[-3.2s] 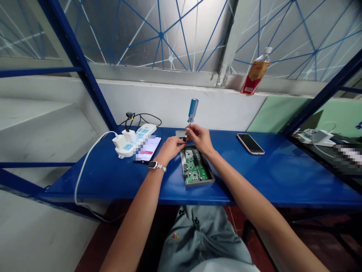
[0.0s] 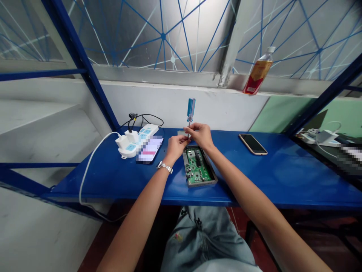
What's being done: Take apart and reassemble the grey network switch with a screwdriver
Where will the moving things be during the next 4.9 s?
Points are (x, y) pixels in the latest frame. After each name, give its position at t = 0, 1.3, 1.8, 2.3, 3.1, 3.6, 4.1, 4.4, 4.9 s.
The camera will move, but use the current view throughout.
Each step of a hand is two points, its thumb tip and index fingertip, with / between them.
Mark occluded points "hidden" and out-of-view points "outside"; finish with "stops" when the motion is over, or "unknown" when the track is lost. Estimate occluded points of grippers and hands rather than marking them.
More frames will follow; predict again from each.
blue-handled screwdriver: (189, 122) (191, 121) (193, 122) (195, 125) (232, 142) (228, 145) (220, 146) (220, 146) (223, 140)
left hand: (192, 140)/(190, 141) (189, 142)/(192, 141) (190, 145)/(191, 145) (192, 150)/(191, 150) (213, 173)/(211, 161) (195, 151)/(193, 144) (167, 153)/(167, 154) (169, 151)/(171, 152) (193, 138)/(192, 137)
right hand: (185, 127)/(186, 131) (184, 119)/(198, 123) (185, 121)/(197, 123) (189, 121)/(199, 125) (235, 124)/(232, 133) (233, 128)/(230, 136) (224, 134)/(222, 139) (224, 134)/(223, 139) (229, 136)/(229, 137)

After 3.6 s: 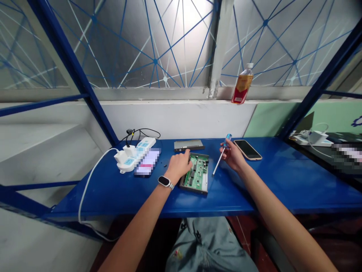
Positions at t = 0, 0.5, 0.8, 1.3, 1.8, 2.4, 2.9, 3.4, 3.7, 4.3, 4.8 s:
blue-handled screwdriver: (222, 153) (214, 155) (214, 155) (217, 149) (215, 147) (216, 146) (216, 146) (218, 145) (224, 144) (202, 134) (201, 135)
left hand: (191, 162)/(189, 154) (164, 165)/(165, 166) (166, 163)/(168, 164) (188, 149)/(187, 148) (187, 150)/(185, 149) (188, 150)/(186, 149) (187, 148)/(185, 148) (189, 149)/(188, 149) (191, 150)/(191, 150) (189, 157)/(190, 160) (190, 157)/(190, 160)
right hand: (225, 137)/(223, 144) (217, 143)/(216, 148) (217, 143)/(216, 148) (223, 145)/(222, 146) (223, 144)/(222, 144) (223, 144)/(222, 144) (222, 144)/(221, 144) (222, 141)/(220, 141) (226, 138)/(222, 141) (196, 132)/(197, 133) (195, 135)/(196, 135)

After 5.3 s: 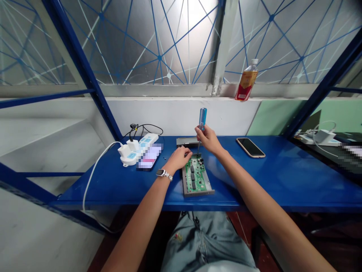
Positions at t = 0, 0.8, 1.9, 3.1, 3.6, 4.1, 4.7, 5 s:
left hand: (192, 153)/(192, 155) (203, 147)/(198, 147) (201, 149)/(199, 149) (200, 148)/(200, 148) (201, 148)/(199, 147) (201, 147)/(199, 149) (199, 148)/(202, 150) (201, 148)/(202, 149)
right hand: (196, 129)/(196, 131) (197, 136)/(195, 132) (196, 140)/(199, 141) (198, 140)/(195, 139) (197, 141)/(200, 143) (197, 140)/(195, 140) (196, 138)/(199, 138) (199, 129)/(197, 129)

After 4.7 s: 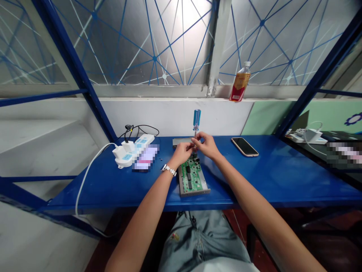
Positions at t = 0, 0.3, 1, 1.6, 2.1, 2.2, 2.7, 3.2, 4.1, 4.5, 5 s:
blue-handled screwdriver: (196, 131) (194, 131) (195, 132) (197, 131) (202, 129) (195, 135) (184, 144) (199, 137) (204, 133) stops
small screw: hidden hidden hidden hidden hidden hidden (162, 161) (176, 148) (181, 149) stops
left hand: (195, 148)/(198, 150) (196, 148)/(198, 149) (196, 148)/(199, 149) (197, 149)/(199, 149) (187, 140)/(187, 145) (177, 136)/(179, 144) (162, 132)/(169, 143) (174, 147)/(176, 146) (181, 152)/(182, 151) stops
right hand: (192, 138)/(194, 138) (194, 129)/(192, 130) (192, 129)/(197, 129) (193, 130)/(195, 134) (199, 127)/(199, 128) (194, 131)/(195, 132) (184, 139)/(185, 140) (200, 132)/(202, 133) (205, 127)/(207, 131) (207, 125)/(208, 129) (209, 125)/(210, 130)

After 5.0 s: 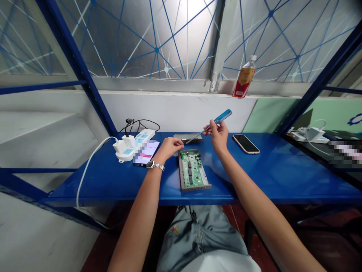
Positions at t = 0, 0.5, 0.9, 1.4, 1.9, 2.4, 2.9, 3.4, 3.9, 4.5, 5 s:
blue-handled screwdriver: (209, 127) (209, 127) (208, 127) (209, 127) (202, 122) (184, 125) stops
right hand: (212, 120)/(213, 125) (211, 120)/(212, 125) (210, 121)/(210, 124) (211, 120)/(210, 124) (200, 117)/(199, 121) (179, 124)/(184, 129) (179, 126)/(183, 129) (180, 126)/(183, 129) (180, 135)/(180, 130) (181, 136)/(185, 137) (182, 134)/(181, 137)

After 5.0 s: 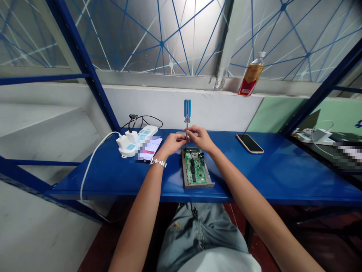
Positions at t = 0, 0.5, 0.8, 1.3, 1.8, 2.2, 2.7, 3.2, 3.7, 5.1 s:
blue-handled screwdriver: (187, 123) (187, 124) (189, 123) (187, 123) (187, 123) (188, 123) (190, 123) (186, 123) (187, 124) (207, 121)
left hand: (192, 142)/(190, 142) (191, 141)/(188, 139) (191, 140)/(190, 142) (191, 140)/(187, 140) (191, 139)/(190, 143) (191, 140)/(191, 139) (192, 140)/(194, 140) (191, 139)/(192, 139) (193, 139)/(193, 140) (186, 158)/(181, 159)
right hand: (186, 131)/(184, 133) (183, 132)/(188, 135) (186, 132)/(183, 131) (183, 132)/(188, 135) (186, 131)/(184, 133) (185, 131)/(188, 135) (186, 122)/(189, 125) (186, 122)/(186, 126) (185, 123)/(190, 126) (202, 112)/(205, 115)

